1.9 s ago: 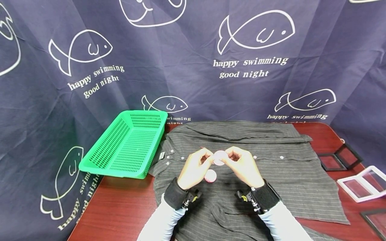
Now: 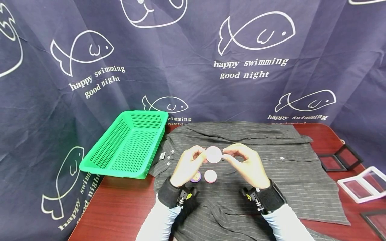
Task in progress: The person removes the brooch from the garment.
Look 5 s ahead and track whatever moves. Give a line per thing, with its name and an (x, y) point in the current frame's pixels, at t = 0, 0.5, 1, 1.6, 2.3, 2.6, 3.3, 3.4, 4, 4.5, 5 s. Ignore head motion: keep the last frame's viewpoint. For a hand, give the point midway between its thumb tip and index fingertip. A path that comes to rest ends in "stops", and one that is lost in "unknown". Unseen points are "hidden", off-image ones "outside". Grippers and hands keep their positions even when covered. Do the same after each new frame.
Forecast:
red patterned round badge: (213, 155) (211, 154) (212, 155) (214, 156) (231, 149) (241, 145) (269, 146) (274, 147) (292, 151) (303, 153) (314, 152)
left hand: (211, 156) (209, 155) (210, 156) (213, 157) (208, 157) (204, 160) (195, 170) (194, 171) (194, 178) (192, 182) unknown
right hand: (228, 156) (222, 159) (222, 158) (225, 159) (242, 153) (253, 150) (279, 152) (284, 153) (302, 158) (314, 159) (323, 157)

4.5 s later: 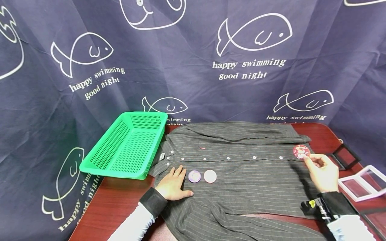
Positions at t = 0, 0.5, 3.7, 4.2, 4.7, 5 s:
red patterned round badge: (301, 152) (312, 151) hidden (330, 161) stops
right hand: (312, 158) (321, 156) unknown

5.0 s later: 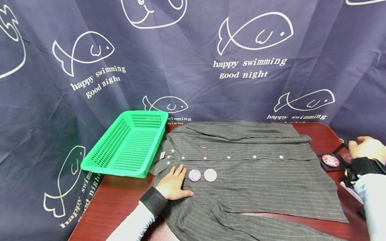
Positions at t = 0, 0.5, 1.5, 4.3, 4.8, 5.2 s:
black hinged display case: (339, 158) (338, 158) (337, 158) (323, 162) (331, 162) (331, 162)
right hand: (363, 141) (361, 146) (354, 149) (332, 162) (322, 148) (300, 139)

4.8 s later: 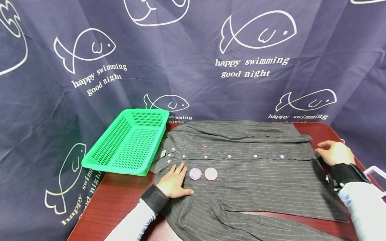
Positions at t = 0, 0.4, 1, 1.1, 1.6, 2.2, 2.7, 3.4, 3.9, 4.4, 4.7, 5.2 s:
right hand: (323, 148) (302, 139) (264, 139) (257, 139) (232, 149) (214, 163) (206, 171) stops

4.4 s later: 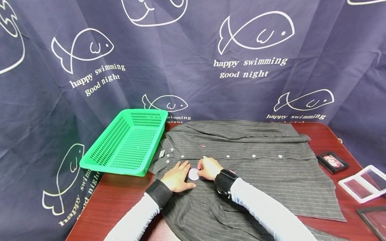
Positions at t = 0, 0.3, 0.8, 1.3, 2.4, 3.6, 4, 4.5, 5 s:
right hand: (203, 172) (203, 172) (202, 171) (201, 173) (202, 170) (202, 177) (203, 179) (201, 181) (200, 185)

